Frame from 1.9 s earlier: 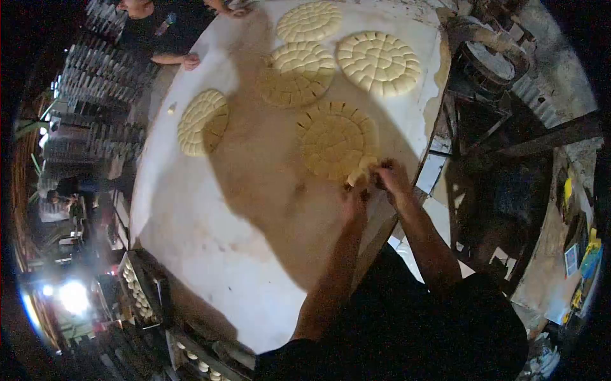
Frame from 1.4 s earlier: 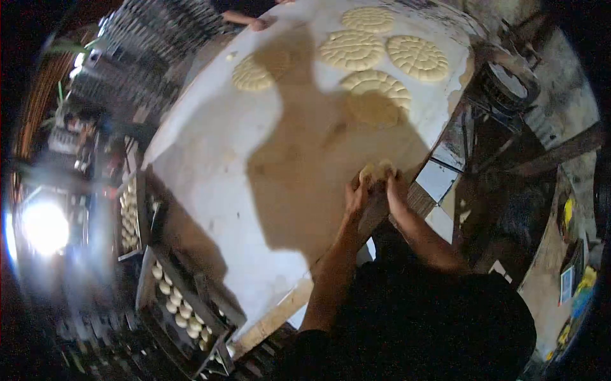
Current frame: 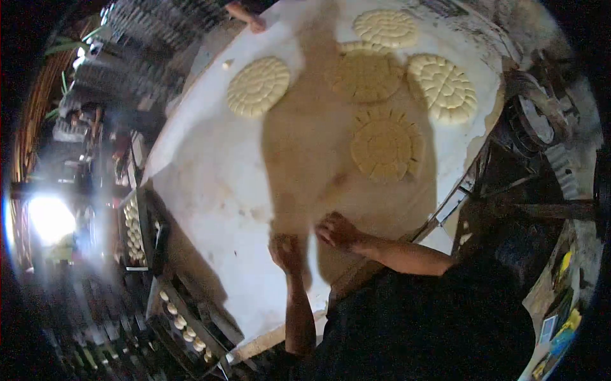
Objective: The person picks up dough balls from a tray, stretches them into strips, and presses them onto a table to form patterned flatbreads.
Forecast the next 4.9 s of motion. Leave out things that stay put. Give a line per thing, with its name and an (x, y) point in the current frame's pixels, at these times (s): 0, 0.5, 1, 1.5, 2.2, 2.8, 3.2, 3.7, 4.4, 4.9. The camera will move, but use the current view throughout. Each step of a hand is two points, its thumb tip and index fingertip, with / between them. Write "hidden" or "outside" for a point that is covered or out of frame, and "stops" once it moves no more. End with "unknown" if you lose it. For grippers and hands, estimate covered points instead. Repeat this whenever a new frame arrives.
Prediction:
small dough ball: (283, 247) (284, 256) (283, 318) (255, 355) (264, 326) (273, 297) (277, 304) (280, 310) (267, 286) (248, 289)
small dough ball: (327, 231) (415, 183) hidden hidden hidden hidden hidden (336, 258) (324, 217) (301, 208)
small dough scrap: hidden (410, 163) (314, 286) (288, 321) (322, 248) (276, 244) stops
left hand: (289, 238)/(287, 235) (292, 246)/(292, 245) (285, 315)/(289, 302) (268, 347)/(262, 333) (311, 266)/(313, 262) (280, 287)/(283, 282) (273, 345)/(271, 335) (297, 304)/(292, 295) (273, 282)/(264, 277) (258, 282)/(253, 278)
right hand: (320, 237)/(317, 229) (413, 168)/(416, 171) (297, 313)/(294, 301) (269, 346)/(267, 341) (307, 248)/(315, 243) (285, 300)/(293, 285) (273, 326)/(278, 318) (335, 247)/(340, 243) (321, 221)/(320, 213) (299, 209)/(304, 199)

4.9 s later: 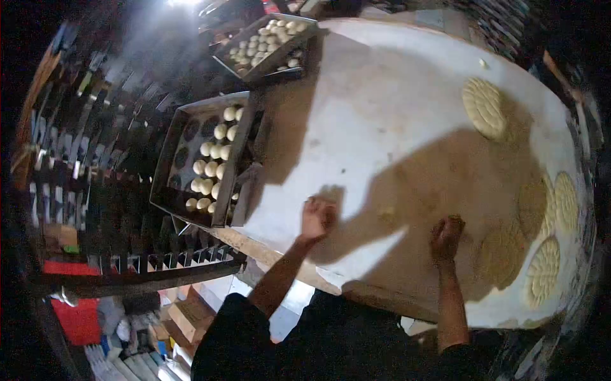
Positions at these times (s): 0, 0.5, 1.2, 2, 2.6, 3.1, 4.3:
small dough ball: (325, 213) (227, 213) (160, 132) hidden hidden hidden hidden
small dough ball: (449, 229) (441, 255) (164, 122) hidden hidden hidden hidden
small dough ball: hidden hidden hidden (484, 236) (395, 248) (307, 227) (321, 229)
small dough ball: hidden hidden hidden (472, 288) (426, 275) (410, 272) (443, 257)
left hand: (331, 216)/(332, 207) (241, 231)/(247, 210) (183, 164)/(176, 143) (498, 236)/(487, 224) (397, 249)/(399, 242) (315, 235)/(315, 231) (332, 229)/(330, 220)
right hand: (437, 222)/(445, 221) (443, 241)/(442, 245) (229, 129)/(229, 122) (475, 291)/(480, 291) (422, 275)/(424, 273) (412, 276)/(417, 273) (437, 250)/(444, 244)

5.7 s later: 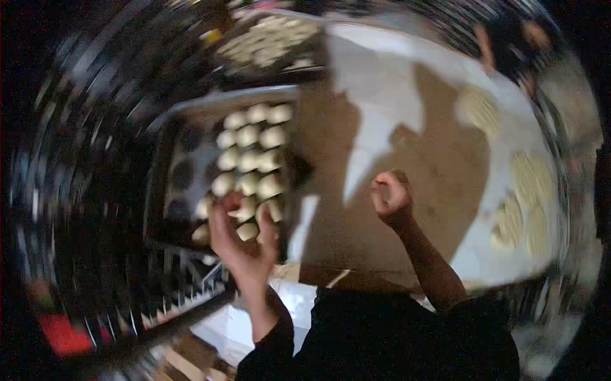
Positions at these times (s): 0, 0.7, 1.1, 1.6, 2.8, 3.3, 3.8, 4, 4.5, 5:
small dough ball: hidden (494, 240) (459, 236) (397, 248) (419, 240) (407, 229) (199, 176) (202, 181) hidden hidden
small dough ball: hidden (496, 251) (501, 249) (435, 248) (462, 238) (468, 228) (344, 162) (207, 157) hidden hidden
left hand: (262, 209)/(242, 199) (501, 248)/(494, 234) (466, 240)/(464, 231) (407, 254)/(403, 243) (424, 237)/(425, 232) (404, 234)/(408, 224) (212, 190)/(210, 177) (203, 183)/(193, 167) (442, 241)/(444, 229) (506, 213)/(502, 202)
right hand: (373, 186)/(377, 183) (502, 254)/(505, 253) (504, 251)/(508, 248) (439, 253)/(444, 246) (463, 239)/(468, 227) (467, 222)/(470, 219) (337, 167)/(335, 147) (207, 167)/(199, 156) (450, 203)/(453, 203) (495, 241)/(498, 241)

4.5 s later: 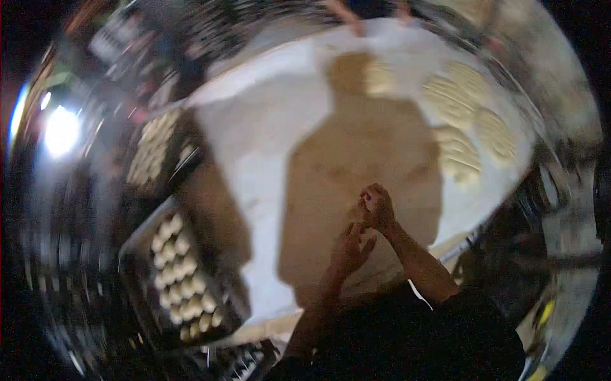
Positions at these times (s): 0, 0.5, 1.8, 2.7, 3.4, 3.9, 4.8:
small dough ball: hidden (439, 148) (311, 272) (341, 256) (309, 295) (151, 267) hidden
small dough ball: hidden (446, 192) (436, 219) (413, 217) (437, 192) (130, 256) hidden
left hand: (369, 243)/(365, 231) (447, 150)/(437, 143) (326, 267)/(317, 261) (345, 249)/(335, 236) (312, 297)/(310, 283) (157, 266)/(142, 258) (448, 137)/(437, 129)
right hand: (363, 198)/(367, 196) (449, 189)/(452, 186) (428, 220)/(435, 210) (408, 217)/(408, 206) (419, 182)/(418, 184) (131, 266)/(122, 255) (449, 199)/(452, 196)

